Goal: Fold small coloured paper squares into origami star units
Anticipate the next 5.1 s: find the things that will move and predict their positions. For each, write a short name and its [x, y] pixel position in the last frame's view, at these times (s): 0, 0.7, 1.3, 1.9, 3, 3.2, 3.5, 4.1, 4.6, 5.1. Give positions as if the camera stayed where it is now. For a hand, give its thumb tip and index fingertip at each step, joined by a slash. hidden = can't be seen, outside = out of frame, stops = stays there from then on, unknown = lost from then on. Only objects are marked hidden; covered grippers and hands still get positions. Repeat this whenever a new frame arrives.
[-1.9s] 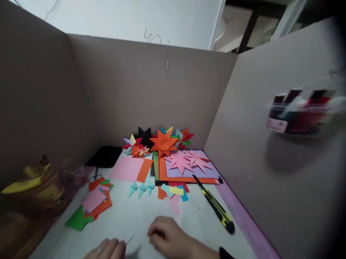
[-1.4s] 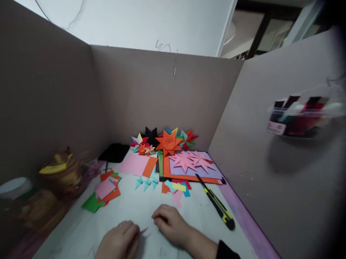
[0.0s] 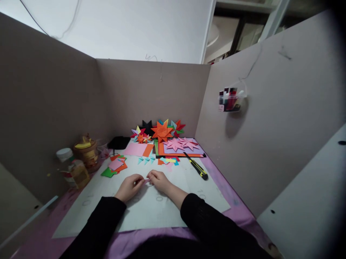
small pink paper square: [146, 180] [145, 179] [147, 181] [145, 178] [152, 177] [151, 179] [153, 179] [152, 175] [153, 174] [153, 170]
left hand: [145, 180]/[144, 183] [142, 179]/[143, 181] [146, 181]/[146, 183] [144, 176]/[144, 179] [150, 177]/[151, 177] [148, 177]/[152, 171] [149, 179]/[153, 177] [148, 173]/[149, 173] [150, 172]/[150, 174] [151, 174]/[152, 172]
right hand: [150, 175]/[148, 179] [150, 179]/[148, 180] [150, 180]/[147, 182] [155, 173]/[154, 175] [154, 177]/[157, 180] [154, 179]/[155, 183] [157, 175]/[157, 178] [154, 180]/[154, 171] [157, 174]/[157, 174] [158, 176]/[155, 175]

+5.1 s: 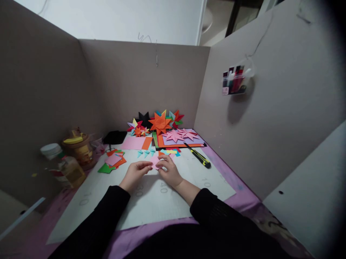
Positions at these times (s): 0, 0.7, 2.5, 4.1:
small pink paper square: [155, 162] [153, 175] [150, 181] [151, 181]
left hand: [152, 167]/[153, 164] [151, 177]/[154, 178] unknown
right hand: [160, 168]/[157, 167] [158, 176]/[154, 179] [152, 177]/[152, 177] [156, 182]/[155, 181]

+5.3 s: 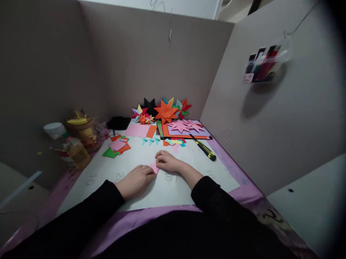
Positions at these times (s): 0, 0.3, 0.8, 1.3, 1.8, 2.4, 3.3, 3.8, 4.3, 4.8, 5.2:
left hand: [150, 180]/[158, 177] [150, 179]/[157, 177] [153, 179]/[159, 174] [153, 179]/[158, 176] [152, 180]/[159, 178] [156, 184]/[160, 175] [145, 174]/[153, 172] [147, 170]/[148, 170] [147, 172]/[148, 173] [148, 167]/[146, 170] [148, 172]/[147, 172]
right hand: [157, 166]/[157, 166] [156, 165]/[157, 165] [156, 165]/[157, 165] [156, 165]/[157, 165] [156, 165]/[157, 164] [163, 161]/[157, 163] [164, 168]/[155, 170] [156, 171]/[148, 170] [154, 178]/[148, 178] [155, 179]/[150, 181] [157, 178]/[150, 180]

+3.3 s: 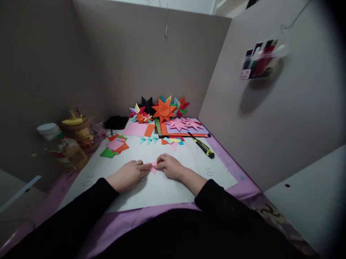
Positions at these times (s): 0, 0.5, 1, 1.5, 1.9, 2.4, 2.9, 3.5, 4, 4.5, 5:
left hand: [143, 174]/[151, 172] [145, 169]/[146, 169] [146, 171]/[146, 172] [146, 167]/[145, 170] [147, 172]/[145, 172] [148, 168]/[146, 169] stops
right hand: [162, 167]/[153, 169] [155, 171]/[147, 170] [152, 177]/[147, 178] [154, 178]/[148, 180] [155, 177]/[148, 180] [158, 176]/[149, 176] [156, 177]/[149, 179] stops

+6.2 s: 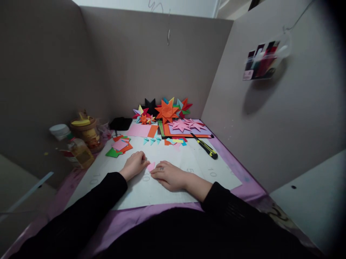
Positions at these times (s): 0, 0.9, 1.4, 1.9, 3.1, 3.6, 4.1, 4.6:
small pink paper square: [151, 167] [151, 169] [152, 168] [150, 168] hidden [146, 157] [149, 156] [149, 156]
left hand: [149, 162]/[145, 161] [152, 167]/[149, 154] [152, 166]/[150, 156] [145, 158]/[146, 158] unknown
right hand: [159, 181]/[151, 180] [160, 182]/[152, 177] [162, 182]/[151, 170] [162, 175]/[155, 169] [162, 167]/[159, 163] [152, 156]/[153, 160] [155, 158]/[156, 160] [155, 157]/[156, 156]

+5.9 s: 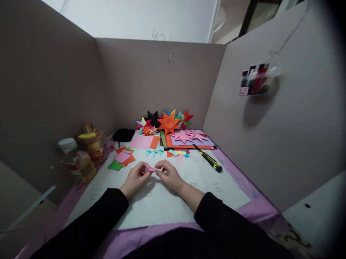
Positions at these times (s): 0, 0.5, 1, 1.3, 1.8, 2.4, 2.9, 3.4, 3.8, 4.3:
small pink paper square: [152, 170] [151, 170] [154, 172] [151, 170] [158, 166] [159, 166] [159, 167] [158, 173] stops
left hand: [151, 171]/[150, 169] [153, 172]/[151, 170] [154, 172]/[153, 174] [150, 169]/[150, 172] [152, 171]/[151, 165] [154, 172]/[153, 176] [151, 173]/[152, 176] [152, 172]/[154, 170] [153, 174]/[154, 174] [153, 173]/[153, 174]

